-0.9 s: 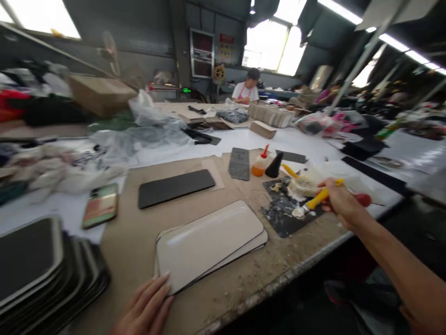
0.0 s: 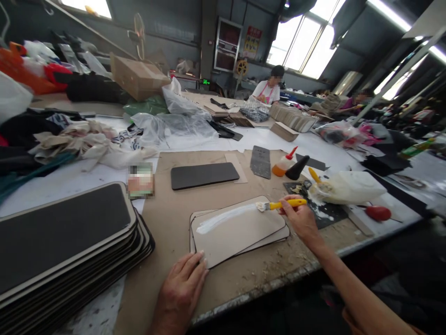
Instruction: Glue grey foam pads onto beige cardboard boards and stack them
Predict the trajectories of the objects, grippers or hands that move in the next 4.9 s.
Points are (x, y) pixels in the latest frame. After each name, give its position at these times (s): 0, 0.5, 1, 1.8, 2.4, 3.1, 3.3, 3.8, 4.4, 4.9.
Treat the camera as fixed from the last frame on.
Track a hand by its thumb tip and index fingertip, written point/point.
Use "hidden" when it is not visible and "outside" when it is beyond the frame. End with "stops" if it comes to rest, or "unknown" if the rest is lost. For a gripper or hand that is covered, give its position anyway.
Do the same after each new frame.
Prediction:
yellow-handled glue brush: (280, 205) (223, 265) (300, 231) (282, 212) (296, 211) (229, 218) (260, 205) (277, 232) (278, 201) (263, 169)
left hand: (202, 272)/(208, 263) (201, 276)/(203, 265) (200, 275)/(203, 266) (200, 277)/(203, 267) (198, 281)/(203, 268) (199, 273)/(204, 264) (200, 274)/(205, 265) (199, 277)/(204, 267) (199, 274)/(203, 264) (197, 250)/(198, 242)
right hand: (280, 199)/(282, 201) (227, 266)/(220, 262) (299, 227)/(298, 227) (281, 209)/(281, 211) (292, 206)/(292, 209) (232, 211)/(232, 214) (258, 203)/(260, 206) (275, 228)/(275, 228) (279, 198)/(278, 200) (256, 170)/(256, 176)

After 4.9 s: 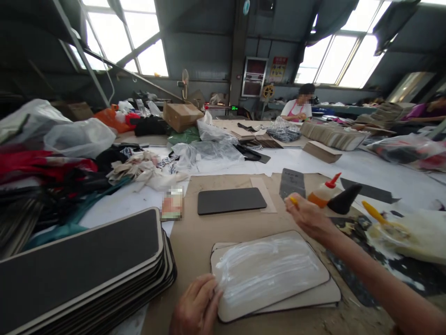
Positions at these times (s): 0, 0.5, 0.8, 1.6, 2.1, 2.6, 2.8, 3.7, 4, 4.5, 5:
yellow-handled glue brush: (295, 202) (261, 202) (258, 202) (299, 219) (356, 296) (333, 263) (325, 251) (320, 251) (321, 251) (322, 259) (328, 277)
beige cardboard board: (270, 273) (270, 273) (270, 273) (270, 273) (270, 273) (270, 273) (270, 273) (270, 273) (270, 273) (263, 272) (251, 285)
grey foam pad: (231, 200) (231, 200) (230, 198) (228, 209) (247, 231) (270, 272) (271, 271) (264, 275) (265, 272) (263, 271) (250, 283)
left hand: (217, 294)/(219, 284) (211, 222)/(212, 213) (216, 214)/(217, 208) (234, 212)/(228, 201) (250, 240)/(243, 224) (224, 288)/(220, 306) (225, 286)/(220, 306) (224, 287)/(217, 309) (222, 288)/(214, 308) (212, 283)/(211, 281) (207, 285)/(199, 293)
right hand: (286, 203)/(287, 209) (248, 206)/(248, 208) (249, 202)/(247, 204) (281, 214)/(284, 217) (312, 247)/(329, 259) (313, 253)/(319, 262) (307, 248)/(312, 251) (303, 247)/(311, 254) (304, 248)/(313, 254) (311, 254)/(314, 261) (302, 263)/(311, 270)

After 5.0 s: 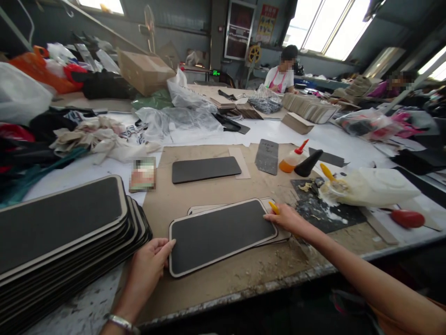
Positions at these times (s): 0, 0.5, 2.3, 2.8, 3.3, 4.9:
yellow-handled glue brush: (286, 222) (290, 225) hidden (143, 206) (226, 203) (344, 184)
beige cardboard board: (223, 235) (227, 232) (167, 248) outside outside outside
grey foam pad: (223, 234) (228, 230) (186, 234) outside (39, 234) (39, 234)
left hand: (180, 239)/(175, 247) (178, 239)/(173, 248) (95, 257)/(109, 262) outside (77, 326)/(83, 301) unknown

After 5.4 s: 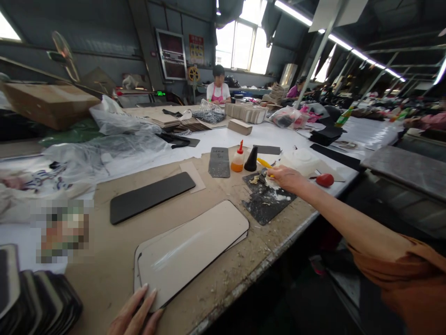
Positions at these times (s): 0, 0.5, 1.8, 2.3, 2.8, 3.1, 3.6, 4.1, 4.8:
yellow-handled glue brush: (272, 174) hidden (204, 244) (196, 273) (256, 222) (236, 205) (179, 249) (141, 319) (251, 207)

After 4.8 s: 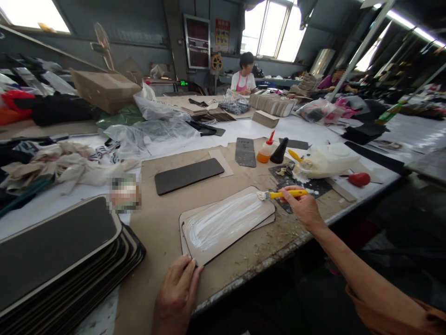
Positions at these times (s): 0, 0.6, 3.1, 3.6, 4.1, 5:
yellow-handled glue brush: (282, 195) (270, 217) (213, 169) (211, 172) (218, 159) (223, 133)
grey foam pad: (190, 174) (190, 174) (187, 174) (189, 174) (184, 161) (182, 123)
grey foam pad: hidden hidden hidden hidden (191, 177) (205, 185)
right hand: (281, 190)/(282, 191) (269, 216)/(268, 215) (201, 178)/(202, 178) (203, 176)/(202, 180) (205, 163)/(203, 163) (221, 131)/(215, 129)

